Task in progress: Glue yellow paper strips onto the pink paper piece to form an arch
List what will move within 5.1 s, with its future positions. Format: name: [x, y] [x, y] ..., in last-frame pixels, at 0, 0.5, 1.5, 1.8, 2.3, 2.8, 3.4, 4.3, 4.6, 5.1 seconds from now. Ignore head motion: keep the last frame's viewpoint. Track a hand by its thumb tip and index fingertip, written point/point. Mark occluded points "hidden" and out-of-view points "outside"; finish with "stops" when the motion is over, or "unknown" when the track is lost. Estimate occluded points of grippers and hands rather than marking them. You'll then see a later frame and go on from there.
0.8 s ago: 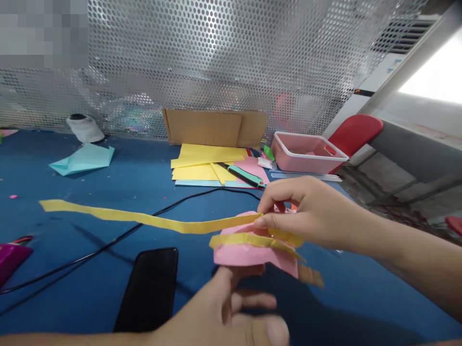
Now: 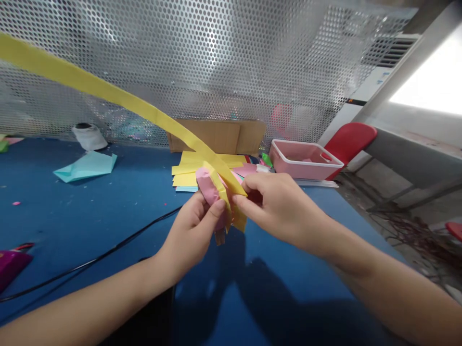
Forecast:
pink paper craft piece with yellow trim: [214, 195] [212, 183] [211, 193] [213, 197] [213, 194] [215, 176] [217, 178] [212, 201] [215, 199] [204, 179]
long yellow paper strip: [126, 100] [134, 157] [134, 200] [129, 210] [135, 200] [130, 240] [137, 240] [133, 223] [144, 210] [108, 171]
left hand: [231, 198]/[224, 211] [233, 205]/[218, 200] [231, 219]/[215, 204] [232, 222]/[218, 204] [232, 223]/[217, 198] [227, 223]/[220, 215] [223, 224]/[212, 226] [228, 222]/[216, 207] [234, 221]/[217, 207] [214, 158]/[220, 167]
right hand: [239, 197]/[256, 209] [232, 199]/[242, 210] [228, 208]/[231, 219] [231, 209]/[242, 219] [229, 208]/[234, 220] [223, 216]/[224, 226] [226, 223]/[224, 228] [226, 216]/[230, 224] [229, 202]/[237, 217] [213, 194]/[216, 192]

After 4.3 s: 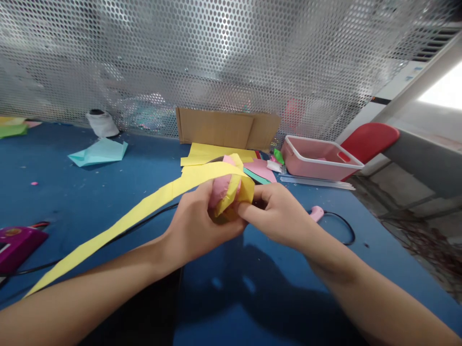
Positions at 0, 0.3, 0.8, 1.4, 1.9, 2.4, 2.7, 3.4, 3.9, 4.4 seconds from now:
pink paper craft piece with yellow trim: [226, 191] [229, 189] [223, 165] [222, 166] [209, 160] [216, 166] [220, 167] [225, 176] [223, 174] [227, 178]
long yellow paper strip: [144, 208] [156, 195] [122, 147] [112, 169] [111, 172] [109, 181] [112, 180] [117, 166] [114, 165] [113, 185]
left hand: [243, 215]/[230, 198] [249, 214]/[230, 198] [236, 141]/[240, 153] [246, 143]/[242, 163] [244, 152]/[240, 169] [237, 158]/[230, 174] [245, 186]/[223, 188] [236, 185]/[222, 182] [235, 186]/[220, 184] [246, 206]/[225, 201]
right hand: [241, 208]/[245, 217] [245, 194]/[253, 210] [231, 183]/[234, 181] [237, 166]/[240, 178] [232, 170]/[237, 183] [233, 181]/[234, 190] [245, 173]/[246, 190] [267, 165]/[272, 173] [300, 127]/[298, 150] [257, 173]/[272, 186]

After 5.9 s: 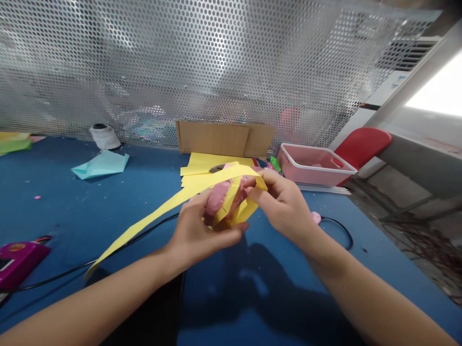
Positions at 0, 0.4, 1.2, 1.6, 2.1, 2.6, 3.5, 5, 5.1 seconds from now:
pink paper craft piece with yellow trim: [227, 198] [233, 203] [230, 220] [225, 235] [224, 233] [226, 229] [232, 208] [224, 214] [225, 214]
long yellow paper strip: [177, 200] [212, 150] [246, 191] [231, 209] [250, 161] [256, 162] [248, 159] [227, 135] [228, 134]
left hand: [246, 222]/[233, 208] [249, 234]/[236, 217] [241, 192]/[239, 198] [236, 197]/[229, 219] [239, 195]/[233, 222] [246, 210]/[239, 228] [249, 257]/[244, 219] [223, 179]/[230, 190] [222, 176]/[231, 184]
right hand: [247, 190]/[250, 194] [267, 173]/[271, 172] [239, 197]/[240, 186] [238, 211]/[232, 215] [244, 215]/[233, 228] [249, 222]/[239, 233] [253, 228]/[246, 237] [289, 203]/[275, 196] [313, 216]/[293, 218]

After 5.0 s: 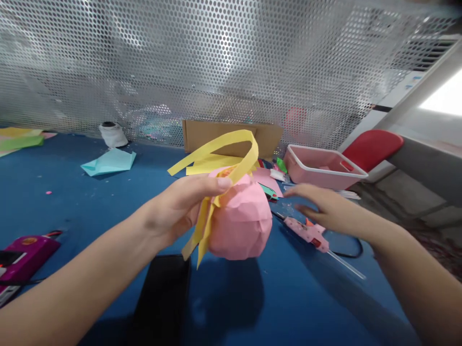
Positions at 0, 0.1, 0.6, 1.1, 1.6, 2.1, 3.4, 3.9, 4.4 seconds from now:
pink paper craft piece with yellow trim: [237, 217] [238, 217] [241, 217] [243, 216] [237, 195] [237, 196] [238, 202] [236, 199] [226, 195]
long yellow paper strip: [242, 136] [243, 134] [240, 132] [241, 133] [225, 121] [227, 124] [234, 125] [234, 126] [237, 168]
pink hot glue gun: [308, 234] [308, 234] [308, 235] [353, 234] [290, 245] [293, 241] [319, 242] [346, 209] [324, 199]
left hand: [237, 181]/[242, 192] [236, 178]/[244, 187] [236, 178]/[248, 181] [238, 180]/[247, 185] [215, 169]/[230, 168] [218, 170]/[232, 174] [243, 182]/[242, 186] [247, 188]/[241, 183] [236, 219]/[218, 210]
right hand: [298, 206]/[283, 198] [322, 221]/[301, 222] [315, 230]/[301, 228] [324, 222]/[319, 211] [280, 235]/[284, 231] [281, 233]/[284, 225] [297, 224]/[306, 231] [321, 208]/[322, 207] [328, 206]/[316, 197]

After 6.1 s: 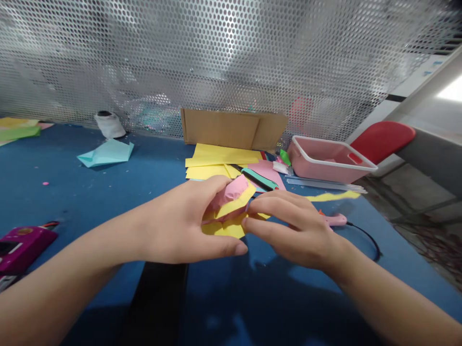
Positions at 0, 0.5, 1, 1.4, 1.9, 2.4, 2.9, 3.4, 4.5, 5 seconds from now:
pink paper craft piece with yellow trim: [231, 203] [233, 207] [233, 205] [232, 201] [222, 193] [224, 196] [226, 194] [230, 198] stops
long yellow paper strip: [314, 198] [316, 208] [315, 206] [317, 207] [262, 202] [269, 205] [267, 204] [262, 211] [266, 210] [264, 215]
pink hot glue gun: [335, 220] [335, 220] [335, 220] [335, 220] [335, 220] [320, 224] [311, 230] [290, 245] [309, 247] [304, 257]
left hand: [246, 246]/[233, 212] [240, 242]/[231, 221] [237, 239]/[227, 217] [240, 234]/[225, 213] [230, 223]/[212, 206] [227, 228]/[211, 209] [229, 224]/[211, 208] [225, 231]/[216, 215] [231, 231]/[215, 216] [228, 234]/[216, 218]
right hand: [257, 222]/[248, 231] [248, 231]/[236, 234] [250, 231]/[242, 234] [252, 227]/[247, 233] [288, 200]/[280, 187] [331, 226]/[318, 216] unknown

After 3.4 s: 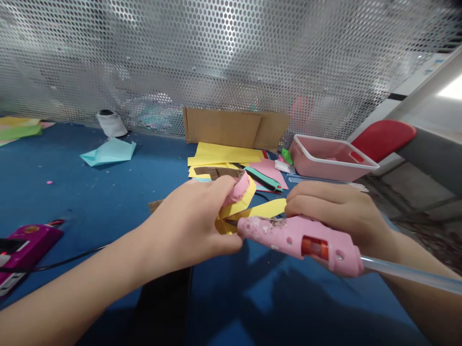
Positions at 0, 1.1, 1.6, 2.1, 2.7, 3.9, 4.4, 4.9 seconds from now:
pink paper craft piece with yellow trim: [237, 196] [238, 196] [240, 197] [240, 196] [239, 196] [218, 179] [229, 181] [242, 188]
long yellow paper strip: [269, 209] [274, 207] [272, 212] [272, 210] [276, 209] [263, 186] [278, 188] [270, 163]
pink hot glue gun: [300, 240] [317, 243] [313, 253] [315, 254] [323, 251] [352, 234] [319, 232] [319, 232]
left hand: [233, 228]/[223, 212] [239, 228]/[223, 213] [235, 231]/[224, 215] [237, 230]/[224, 215] [237, 229]/[222, 215] [233, 206]/[206, 190] [250, 213]/[223, 195] unknown
right hand: [294, 230]/[299, 227] [312, 224]/[308, 223] [307, 232]/[300, 232] [311, 231]/[296, 225] [319, 227]/[314, 230] [340, 228]/[333, 212] [319, 219]/[304, 210] [277, 180]/[259, 182]

